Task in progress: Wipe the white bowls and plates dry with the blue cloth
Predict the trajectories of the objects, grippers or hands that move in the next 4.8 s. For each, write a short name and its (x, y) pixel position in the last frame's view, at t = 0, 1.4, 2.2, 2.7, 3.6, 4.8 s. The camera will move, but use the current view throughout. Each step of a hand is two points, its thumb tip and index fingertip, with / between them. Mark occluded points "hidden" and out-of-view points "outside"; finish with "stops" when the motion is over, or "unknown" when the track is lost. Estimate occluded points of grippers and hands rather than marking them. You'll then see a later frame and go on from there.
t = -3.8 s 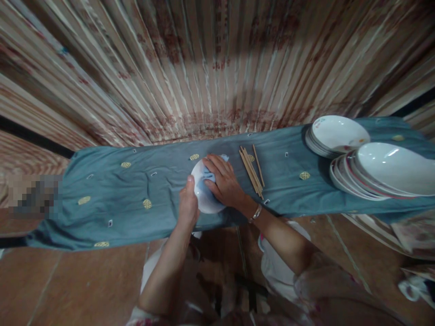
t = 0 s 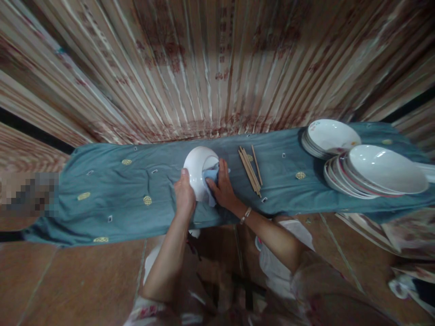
white bowl with floral pattern: (203, 172) (221, 176) (238, 157) (311, 127) (335, 130) (336, 133)
light blue cloth: (211, 181) (249, 189) (254, 185) (301, 153) (317, 145) (283, 149)
left hand: (184, 168)/(196, 177) (232, 195)/(235, 186) (229, 185)/(230, 166) (243, 193)/(248, 175) (249, 195)/(256, 179) (241, 197)/(245, 181)
right hand: (206, 180)/(220, 160) (244, 165)/(236, 181) (252, 171)/(248, 176) (312, 141)/(310, 142) (332, 137)/(329, 140) (283, 138)/(280, 143)

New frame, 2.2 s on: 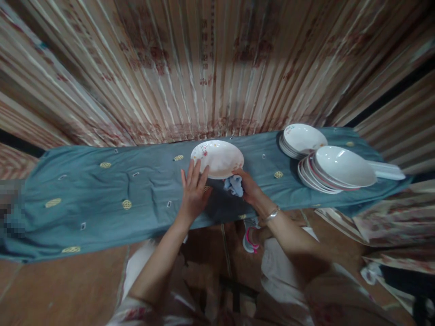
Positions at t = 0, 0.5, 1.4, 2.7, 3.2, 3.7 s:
white bowl with floral pattern: (217, 158) (283, 130) (305, 133) stops
light blue cloth: (234, 186) (277, 155) (291, 147) (262, 151) (219, 180) (206, 178)
left hand: (210, 186)/(210, 168) (225, 194)/(229, 176) (231, 195)/(237, 179) (224, 198)/(227, 182) (218, 194)/(218, 174) (201, 189)/(204, 173)
right hand: (232, 172)/(228, 177) (285, 143)/(283, 144) (303, 140)/(300, 143) (261, 141)/(258, 146) (212, 168)/(212, 178) (216, 175)/(216, 168)

